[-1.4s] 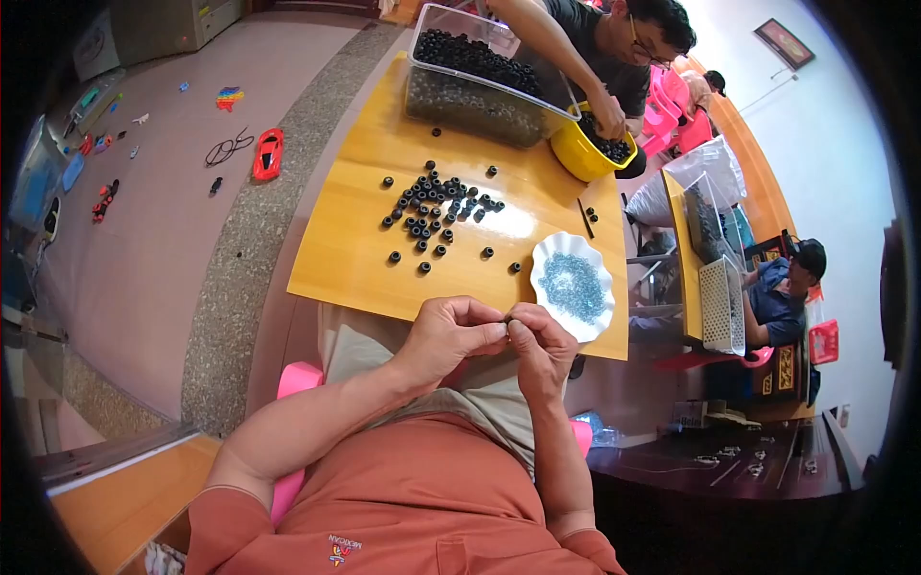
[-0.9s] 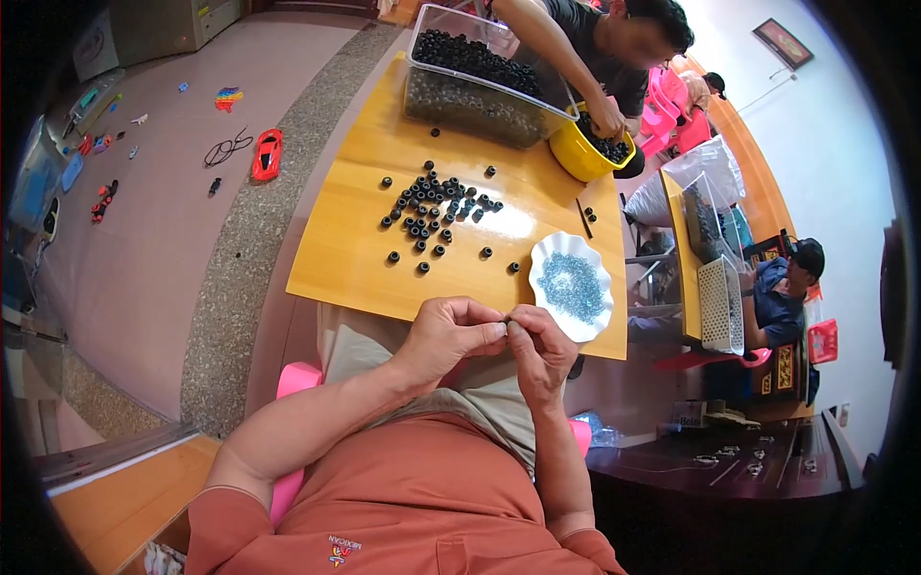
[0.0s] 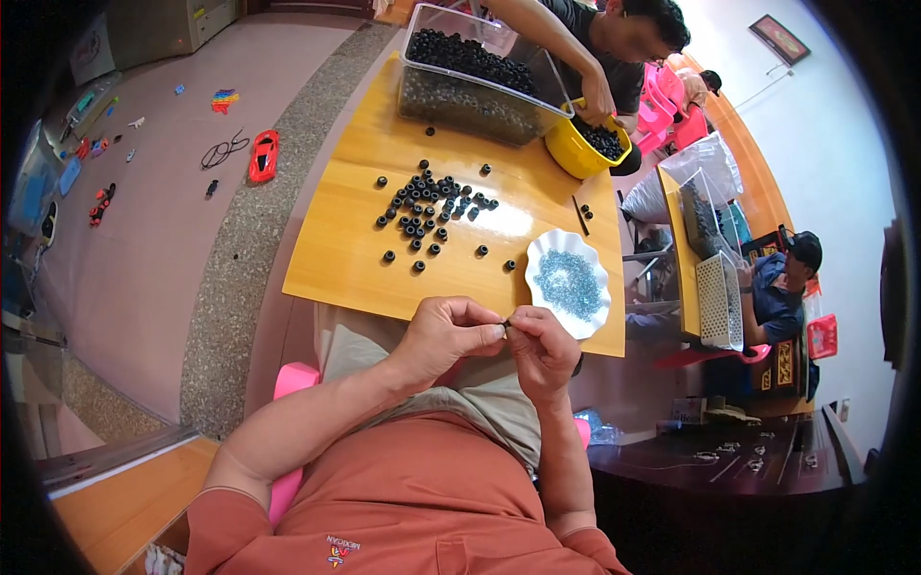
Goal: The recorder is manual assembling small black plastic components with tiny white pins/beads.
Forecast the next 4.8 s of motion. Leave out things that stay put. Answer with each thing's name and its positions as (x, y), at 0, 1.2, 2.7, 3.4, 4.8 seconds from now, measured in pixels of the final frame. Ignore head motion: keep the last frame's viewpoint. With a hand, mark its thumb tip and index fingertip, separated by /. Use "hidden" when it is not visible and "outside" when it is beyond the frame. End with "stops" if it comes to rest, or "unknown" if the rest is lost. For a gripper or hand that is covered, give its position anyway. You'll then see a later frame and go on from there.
right hand: (509, 331)/(517, 322) (509, 351)/(510, 337) (515, 338)/(517, 328) (512, 339)/(515, 326) (497, 339)/(512, 316)

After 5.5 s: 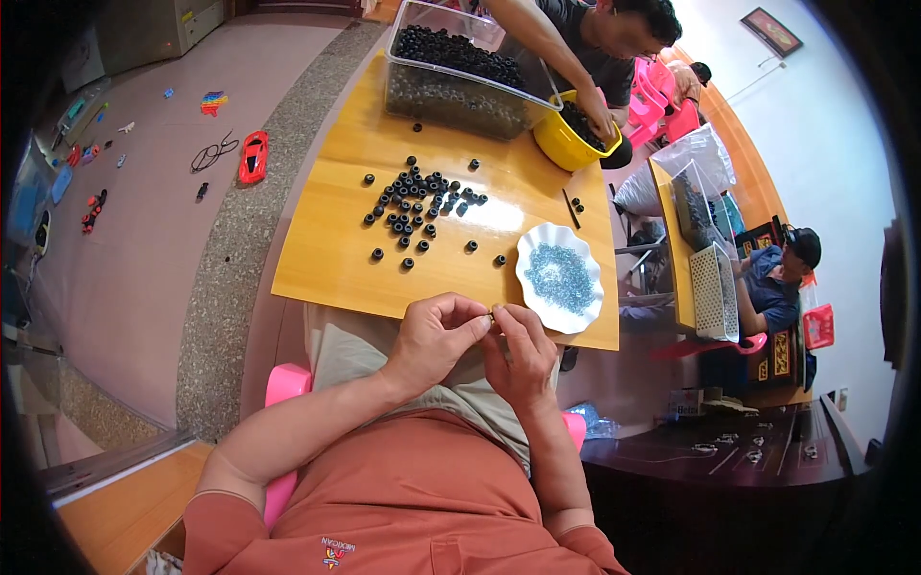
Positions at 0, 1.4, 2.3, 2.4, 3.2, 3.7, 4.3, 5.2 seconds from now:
left hand: (485, 320)/(488, 317) (481, 315)/(484, 313) (475, 301)/(478, 304) (479, 306)/(483, 308) (482, 313)/(486, 313) (488, 323)/(487, 316) (631, 496)/(660, 460) (502, 572)/(537, 545)
right hand: (488, 330)/(498, 308) (483, 325)/(494, 307) (493, 324)/(509, 303) (492, 325)/(507, 304) (492, 325)/(499, 310) (502, 315)/(515, 296) (608, 143)/(613, 139) (467, 252)/(465, 239)

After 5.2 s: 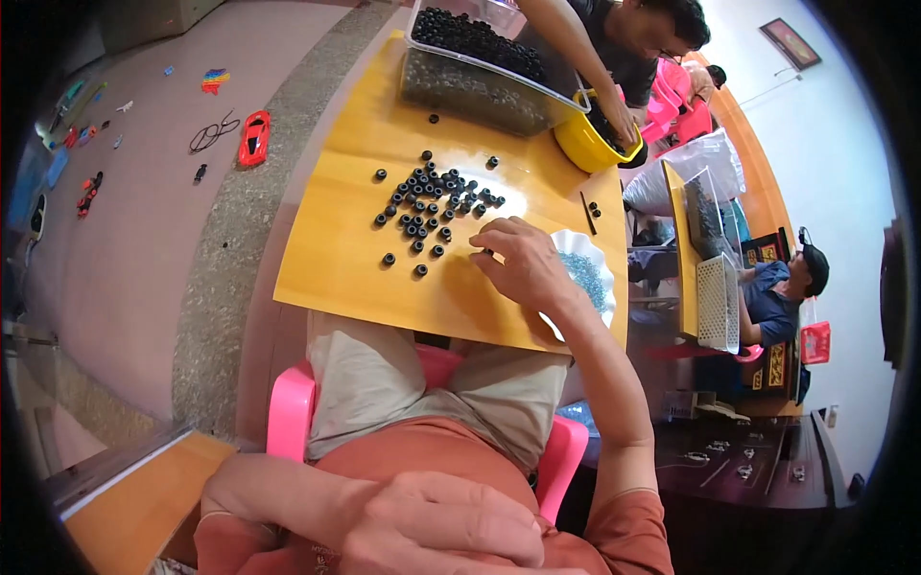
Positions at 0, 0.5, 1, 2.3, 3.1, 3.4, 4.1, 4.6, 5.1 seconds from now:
black plastic cap: (445, 234) (446, 237) hidden (477, 220) (457, 269) (471, 289) (454, 286) (455, 287) (462, 294)
left hand: outside (538, 472)/(550, 464) (521, 392)/(520, 384) (484, 325)/(484, 321) (455, 278)/(457, 272) (459, 285)/(465, 284) (444, 275)/(448, 275) (447, 277)/(452, 276) (448, 284)/(453, 281)
right hand: (482, 258)/(480, 244) (455, 248)/(449, 231) (464, 248)/(456, 233) (481, 227)/(490, 217) (470, 273)/(459, 252) (474, 293)/(471, 276) (477, 244)/(476, 237) (471, 238)/(472, 233) (466, 299)/(473, 281)

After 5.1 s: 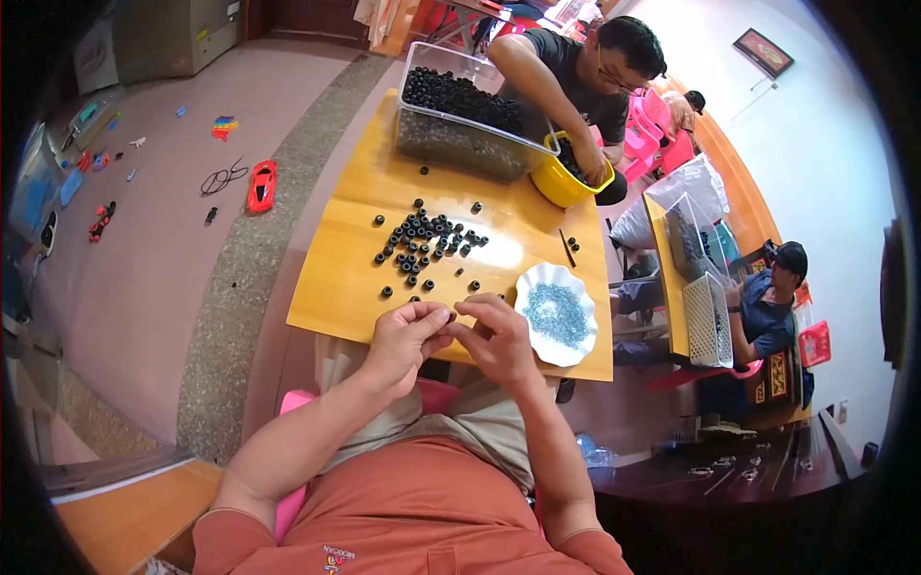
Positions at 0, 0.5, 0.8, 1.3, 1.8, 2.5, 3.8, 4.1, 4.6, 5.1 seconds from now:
black plastic cap: (450, 316) (461, 327) (466, 340) (471, 349) (470, 351) (472, 353) hidden hidden hidden (522, 355)
left hand: (440, 311)/(444, 309) (450, 323)/(453, 319) (462, 335)/(466, 330) (467, 341)/(470, 338) (468, 343)/(470, 340) (470, 347)/(471, 345) (473, 355)/(473, 351) (473, 355)/(474, 351) (476, 357)/(476, 354) (514, 349)/(509, 348)
right hand: (456, 325)/(462, 308) (459, 339)/(464, 325) (484, 349)/(490, 339) (542, 330)/(541, 321) (539, 325)/(538, 326) (547, 324)/(543, 325) (557, 319)/(555, 313) (556, 322)/(557, 315) (549, 329)/(552, 324) (524, 359)/(524, 351)

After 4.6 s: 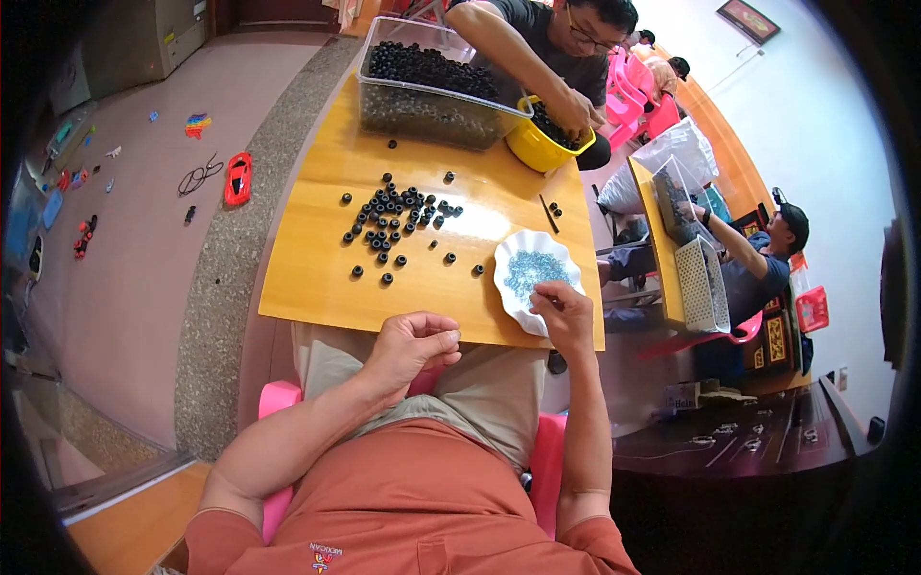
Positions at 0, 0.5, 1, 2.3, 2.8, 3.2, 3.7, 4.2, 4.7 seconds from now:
black plastic cap: hidden (503, 327) (491, 334) hidden hidden (480, 323) (486, 322) (487, 330) (486, 333)
left hand: (455, 333)/(455, 330) (494, 322)/(489, 321) (487, 329)/(482, 327) (480, 328)/(475, 327) (473, 319)/(465, 318) (472, 317)/(466, 318) (474, 319)/(478, 318) (480, 331)/(483, 325) (482, 336)/(484, 331)
right hand: (533, 298)/(536, 293) (507, 332)/(506, 323) (495, 342)/(495, 333) (491, 332)/(482, 333) (535, 295)/(541, 287) (484, 335)/(484, 322) (490, 325)/(489, 315) (491, 338)/(490, 329) (492, 341)/(492, 332)

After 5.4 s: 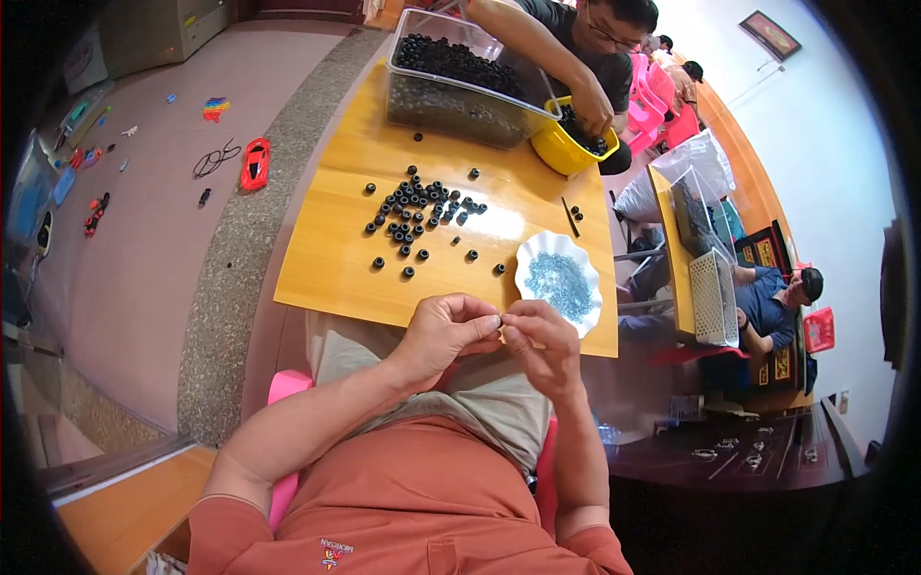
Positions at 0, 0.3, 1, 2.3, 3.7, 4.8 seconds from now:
black plastic cap: (501, 322) (487, 305) (473, 291) hidden (495, 309) (486, 312)
small black plastic insert: (455, 240) (455, 240) (470, 252) (497, 302) (497, 306) hidden
left hand: (491, 318)/(495, 314) (481, 304)/(484, 299) (468, 289)/(468, 285) unknown
right hand: (508, 327)/(509, 315) (489, 258)/(490, 242) (479, 257)/(478, 247) (504, 301)/(503, 296) (501, 313)/(502, 306) (477, 329)/(491, 305)

